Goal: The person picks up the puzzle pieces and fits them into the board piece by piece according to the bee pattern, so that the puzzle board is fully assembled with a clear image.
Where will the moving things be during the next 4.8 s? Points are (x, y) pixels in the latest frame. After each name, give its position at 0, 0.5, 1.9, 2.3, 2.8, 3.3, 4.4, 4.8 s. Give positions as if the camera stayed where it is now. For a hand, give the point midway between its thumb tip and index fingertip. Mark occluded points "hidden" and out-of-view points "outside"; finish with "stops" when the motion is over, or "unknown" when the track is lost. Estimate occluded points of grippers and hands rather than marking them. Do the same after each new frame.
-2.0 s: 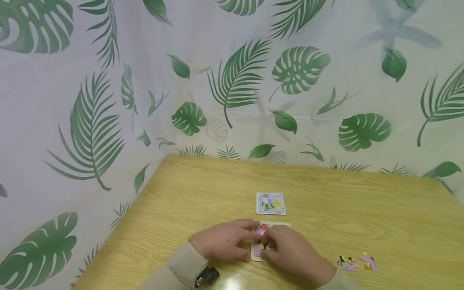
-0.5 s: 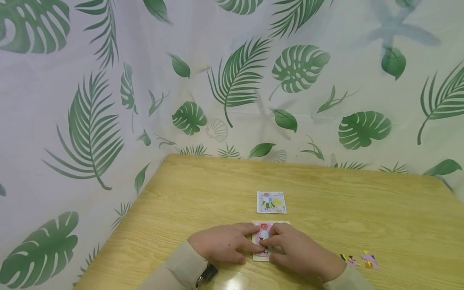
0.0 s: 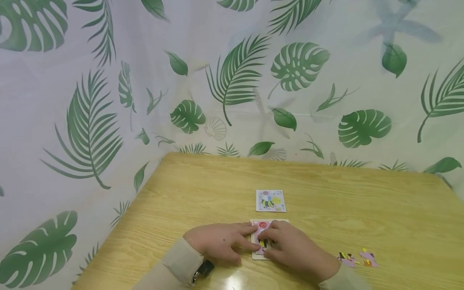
pink puzzle piece with black and yellow stripes: (347, 259) (347, 259) (347, 259) (347, 259) (347, 259) (347, 259) (338, 255) (323, 257)
right hand: (265, 238) (268, 237) (273, 246) (279, 241) (314, 235) (340, 243) (338, 247) (325, 242)

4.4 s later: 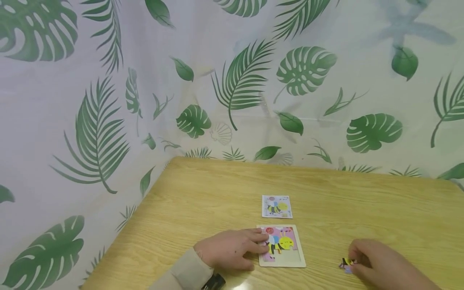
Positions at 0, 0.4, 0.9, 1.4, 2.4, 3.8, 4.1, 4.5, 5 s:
pink puzzle piece with black and yellow stripes: (347, 265) (332, 266) (314, 262) (286, 254) (279, 254) stops
left hand: (267, 247) (267, 247) (267, 250) (267, 250) (268, 248) (273, 251) stops
right hand: (348, 256) (333, 250) (315, 245) (292, 240) (285, 240) stops

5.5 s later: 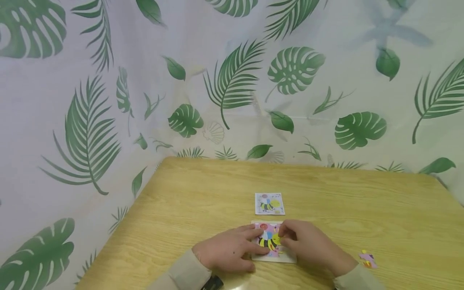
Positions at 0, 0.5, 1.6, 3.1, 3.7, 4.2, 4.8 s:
pink puzzle piece with orange and yellow marks: (368, 259) (368, 259) (368, 259) (367, 259) (366, 262) (361, 261) (336, 256)
right hand: (283, 232) (305, 230) (350, 234) (358, 246) (359, 249) (353, 249) (332, 246)

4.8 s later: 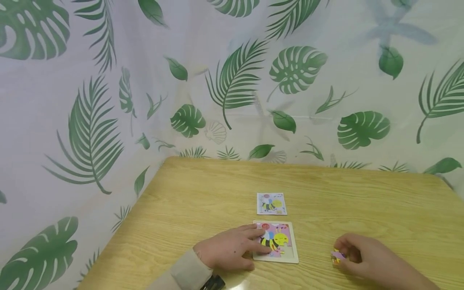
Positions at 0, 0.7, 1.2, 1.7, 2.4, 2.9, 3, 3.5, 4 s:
pink puzzle piece with orange and yellow marks: (339, 257) (300, 251) (288, 250) (285, 250) stops
right hand: (334, 247) (298, 241) (289, 240) (286, 241) (287, 240) (287, 241) (287, 242) (289, 244) (291, 236)

